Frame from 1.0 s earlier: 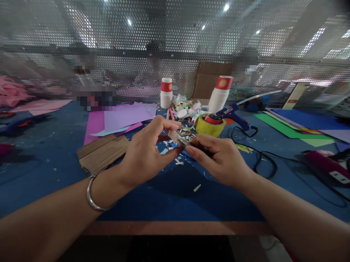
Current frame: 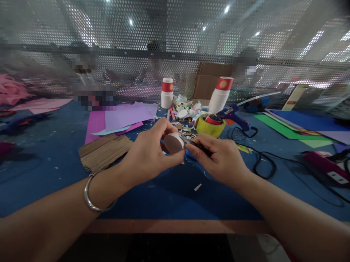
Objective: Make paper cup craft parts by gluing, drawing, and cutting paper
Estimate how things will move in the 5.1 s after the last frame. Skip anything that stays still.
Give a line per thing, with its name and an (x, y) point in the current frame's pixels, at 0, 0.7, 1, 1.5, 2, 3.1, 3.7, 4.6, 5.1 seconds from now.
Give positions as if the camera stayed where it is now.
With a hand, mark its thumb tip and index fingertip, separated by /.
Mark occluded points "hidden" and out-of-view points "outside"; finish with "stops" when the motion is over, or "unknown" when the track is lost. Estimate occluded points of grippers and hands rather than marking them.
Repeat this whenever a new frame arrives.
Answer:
white paper cup bottom: (177, 141) (176, 136) (171, 139) (173, 147) (172, 146) (176, 147) (176, 145) (185, 141) (185, 141)
white paper cup bottom: (172, 144) (167, 140) (165, 139) hidden hidden hidden hidden hidden hidden
dark thread snips: (197, 146) (198, 146) (198, 144) (200, 144) (197, 146) (197, 146) (202, 134) (206, 129) (208, 128)
left hand: (181, 151)/(176, 137) (167, 144)/(178, 137) (173, 150)/(175, 136) (171, 147)/(187, 143) (170, 152)/(181, 139) (180, 156)/(185, 140) (181, 151)/(182, 135) (193, 155)/(179, 134) (195, 159)/(181, 128)
right hand: (187, 147)/(199, 156) (183, 147)/(196, 157) (185, 145)/(198, 156) (186, 147)/(197, 152) (186, 150)/(196, 156) (187, 150)/(195, 155) (192, 136)/(201, 145) (190, 137)/(200, 138) (192, 137)/(201, 137)

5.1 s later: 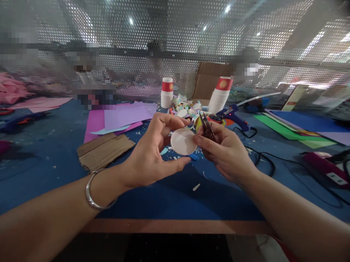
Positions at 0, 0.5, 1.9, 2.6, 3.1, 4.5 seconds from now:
white paper cup bottom: (184, 141) (179, 152) (175, 134) (176, 135) (176, 135) (176, 139)
dark thread snips: (207, 128) (204, 138) (197, 147) hidden hidden (194, 143)
left hand: (193, 159)/(179, 128) (184, 135)/(185, 146) (178, 150)/(178, 126) (178, 149)/(178, 127) (173, 142)/(182, 131) (171, 147)/(185, 135)
right hand: (190, 137)/(199, 137) (184, 151)/(193, 144) (182, 150)/(186, 157) (182, 150)/(189, 160) (182, 151)/(191, 161) (183, 147)/(194, 160)

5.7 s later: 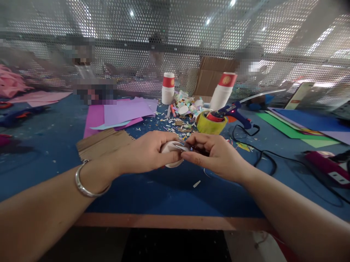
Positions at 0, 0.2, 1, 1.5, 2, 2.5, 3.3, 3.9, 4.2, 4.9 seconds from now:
white paper cup bottom: (173, 154) (174, 157) (180, 155) (176, 139) (177, 143) (178, 148) (175, 150) (172, 142) (166, 131) (166, 135)
dark thread snips: (193, 148) (195, 149) (199, 139) (198, 140) (198, 146) (199, 147) (200, 146) (201, 141) (201, 139) (199, 144)
left hand: (183, 157)/(174, 159) (184, 160)/(178, 161) (191, 156)/(183, 159) (186, 141)/(179, 147) (187, 147)/(180, 151) (191, 149)/(178, 159) (190, 152)/(179, 158) (186, 141)/(179, 147) (177, 137)/(171, 138) (175, 141)/(168, 142)
right hand: (178, 158)/(186, 155) (179, 158)/(188, 157) (186, 149)/(195, 152) (187, 143)/(190, 143) (185, 151)/(192, 151) (185, 150)/(197, 157) (186, 145)/(198, 159) (192, 131)/(195, 144) (185, 140)/(193, 148) (183, 144)/(198, 157)

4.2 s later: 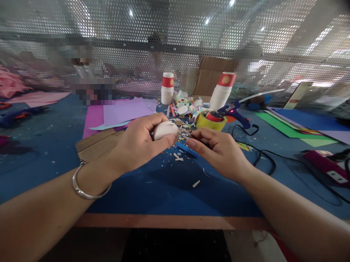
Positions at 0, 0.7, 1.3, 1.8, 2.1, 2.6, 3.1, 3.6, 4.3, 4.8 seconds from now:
white paper cup bottom: (166, 131) (166, 135) (165, 136) (165, 134) (165, 138) (166, 138) (168, 137) (169, 140) (171, 144) (171, 145)
left hand: (177, 137)/(170, 138) (174, 141)/(167, 142) (174, 143)/(167, 144) (178, 145)/(170, 133) (182, 140)/(171, 132) (184, 140)/(172, 132) (185, 136)/(171, 130) (187, 138)/(170, 133) (189, 145)/(174, 140) (188, 146)/(175, 141)
right hand: (184, 140)/(193, 148) (182, 144)/(197, 157) (183, 144)/(201, 158) (183, 143)/(193, 155) (184, 144)/(193, 155) (186, 143)/(195, 152) (187, 140)/(193, 146) (186, 141)/(193, 146) (186, 143)/(192, 150) (186, 144)/(193, 151)

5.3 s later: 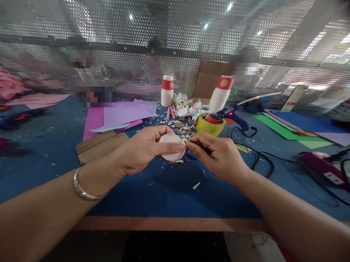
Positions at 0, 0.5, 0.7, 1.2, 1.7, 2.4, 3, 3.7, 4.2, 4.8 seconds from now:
white paper cup bottom: (172, 147) (171, 147) (172, 147) (174, 147) (174, 147) (179, 141) (168, 131) (162, 129) (168, 140) (172, 146)
dark thread snips: (200, 146) (201, 142) (199, 141) (195, 141) (195, 137) (196, 138) (197, 140) (185, 164) (180, 162) (180, 162)
left hand: (189, 147)/(176, 145) (190, 148)/(178, 145) (190, 151)/(181, 147) (191, 154)/(183, 154) (189, 155)/(183, 154) (186, 147)/(176, 153) (172, 138)/(169, 140) (173, 117)/(172, 121) (175, 123)/(179, 135) (177, 124)/(177, 149)
right hand: (187, 144)/(194, 152) (186, 143)/(194, 148) (189, 138)/(194, 145) (183, 148)/(191, 151) (184, 146)/(192, 152) (185, 149)/(195, 153) (185, 145)/(189, 149) (180, 170)/(182, 164) (180, 154)/(181, 146) (181, 159)/(175, 163)

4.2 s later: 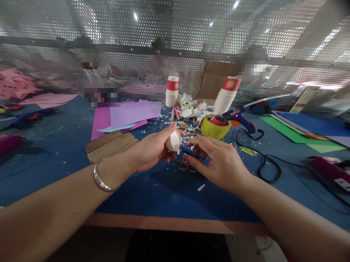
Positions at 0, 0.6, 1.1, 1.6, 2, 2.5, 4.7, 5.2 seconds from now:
white paper cup bottom: (174, 141) (179, 149) (182, 153) (175, 158) (163, 174) (164, 175) (160, 165) (160, 165)
white paper cup bottom: hidden hidden (177, 154) (147, 161) (139, 154) hidden (138, 156) (138, 156)
lavender paper sheet: (133, 114) (133, 114) (133, 114) (133, 114) (133, 114) (133, 114) (141, 109) (144, 109)
left hand: (182, 124)/(185, 137) (185, 126)/(184, 150) (190, 126)/(185, 151) (159, 169)/(151, 155) (150, 156)/(141, 149) (167, 181)/(165, 165) (143, 124)/(146, 116) (141, 112)/(142, 112)
right hand: (186, 156)/(187, 148) (187, 161)/(181, 164) (191, 164)/(187, 167) (184, 168)/(182, 172) (175, 180)/(174, 185) (193, 163)/(193, 163) (195, 164)/(197, 162) (197, 160)/(200, 158)

